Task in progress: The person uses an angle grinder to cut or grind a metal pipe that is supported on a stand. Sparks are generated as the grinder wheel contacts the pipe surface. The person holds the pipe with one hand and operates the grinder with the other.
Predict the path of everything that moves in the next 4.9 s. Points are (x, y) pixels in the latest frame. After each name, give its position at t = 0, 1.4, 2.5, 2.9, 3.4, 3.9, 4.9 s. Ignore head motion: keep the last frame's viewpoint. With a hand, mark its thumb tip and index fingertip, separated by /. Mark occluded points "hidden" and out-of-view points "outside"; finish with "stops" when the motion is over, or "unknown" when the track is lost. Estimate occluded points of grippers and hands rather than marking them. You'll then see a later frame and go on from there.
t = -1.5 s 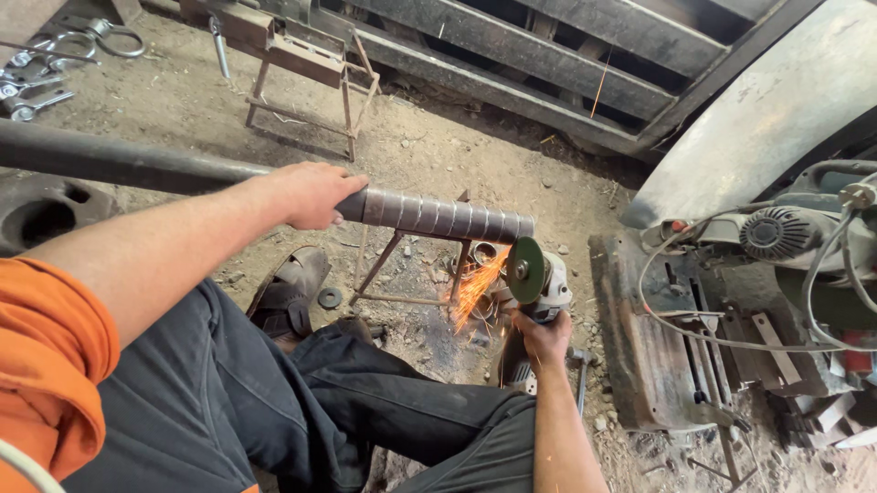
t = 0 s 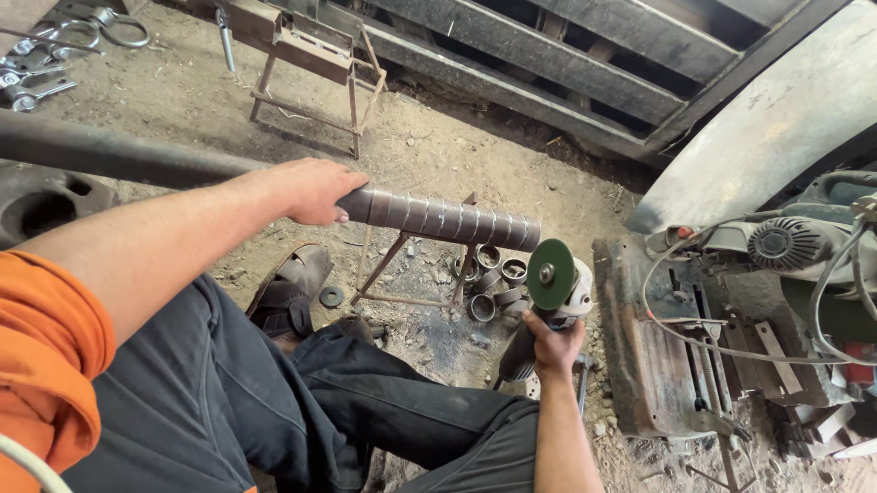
right hand: (526, 313)/(546, 298) (517, 314)/(533, 307) stops

